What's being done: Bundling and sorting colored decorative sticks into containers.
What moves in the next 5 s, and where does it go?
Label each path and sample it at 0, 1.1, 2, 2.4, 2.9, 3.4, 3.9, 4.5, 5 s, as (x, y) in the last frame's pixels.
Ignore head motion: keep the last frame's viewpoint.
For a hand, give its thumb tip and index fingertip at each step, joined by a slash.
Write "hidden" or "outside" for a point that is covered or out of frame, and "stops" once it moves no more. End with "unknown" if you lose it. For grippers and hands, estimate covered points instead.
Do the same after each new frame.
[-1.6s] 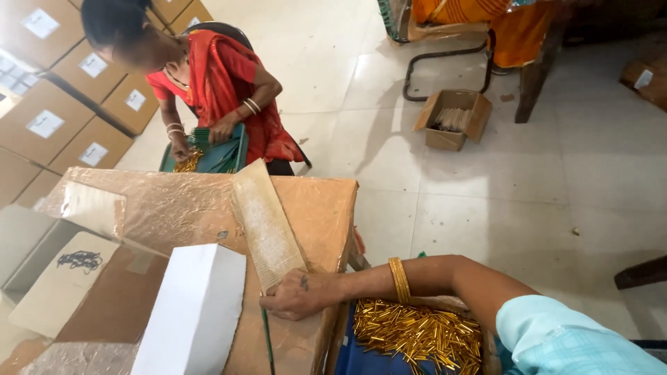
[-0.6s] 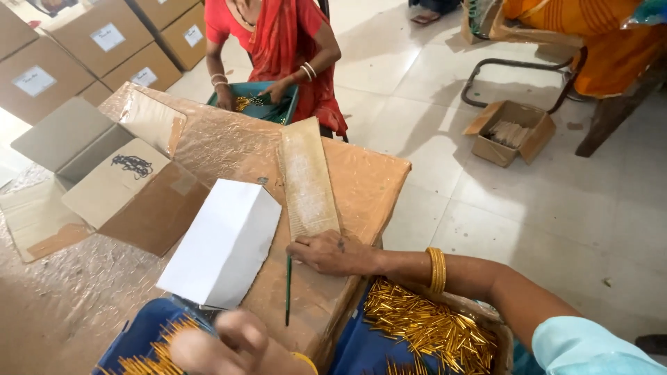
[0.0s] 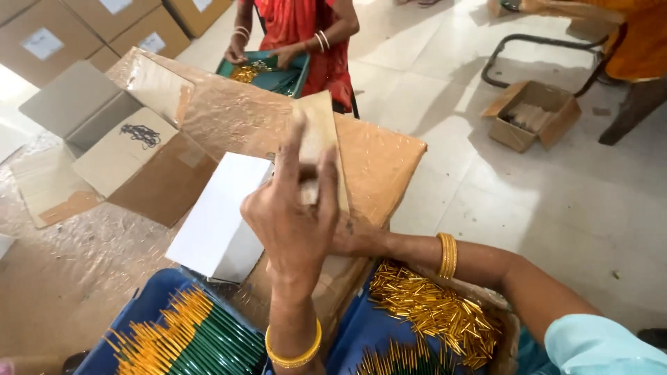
left hand: (330, 155)/(299, 125) (438, 207)/(424, 137) (300, 118)/(271, 93) (292, 142)/(283, 138) (250, 127)/(191, 109) (245, 127)/(144, 128) (248, 121)/(158, 124) (435, 185)/(422, 158) (450, 325)/(461, 245)
right hand: (307, 241)/(302, 224) (315, 240)/(306, 231) (316, 237)/(303, 221) (322, 229)/(310, 217) (306, 217)/(301, 209) (303, 237)/(294, 227) (306, 233)/(300, 225) (315, 237)/(311, 228) (308, 243)/(307, 234)

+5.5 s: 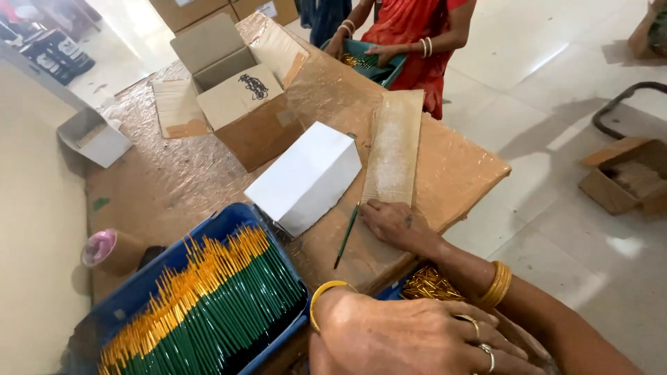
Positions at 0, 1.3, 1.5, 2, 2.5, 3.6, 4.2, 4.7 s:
fanned bunch of pale wooden sticks: hidden hidden hidden hidden (615, 92) (664, 57) stops
left hand: outside/(514, 373) outside outside (492, 365)/(545, 373) (490, 319)/(518, 270) (500, 243)/(515, 191) (512, 251)/(531, 196) (504, 250)/(524, 195)
right hand: (363, 218)/(367, 212) (365, 226)/(369, 218) (367, 226)/(370, 219) (364, 228)/(367, 224) (381, 193)/(382, 185) (655, 83)/outside outside outside

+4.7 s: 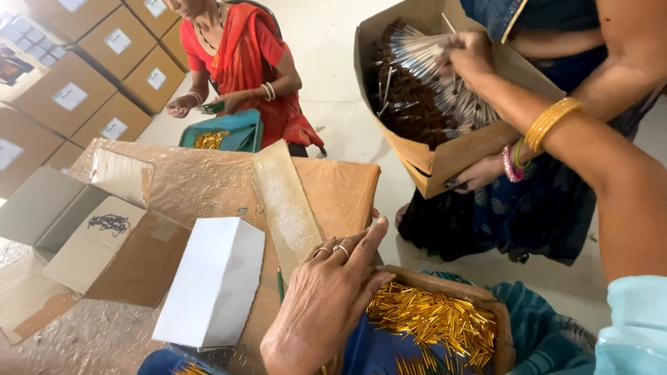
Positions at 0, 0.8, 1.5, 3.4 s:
fanned bunch of pale wooden sticks: (422, 53) (400, 61) (387, 76) (364, 85)
left hand: (387, 274)/(375, 217) (386, 277)/(374, 219) (388, 279)/(377, 218) (411, 299)/(397, 247)
right hand: (446, 50)/(442, 43) (429, 58)/(419, 50) (420, 77)/(402, 67) unknown

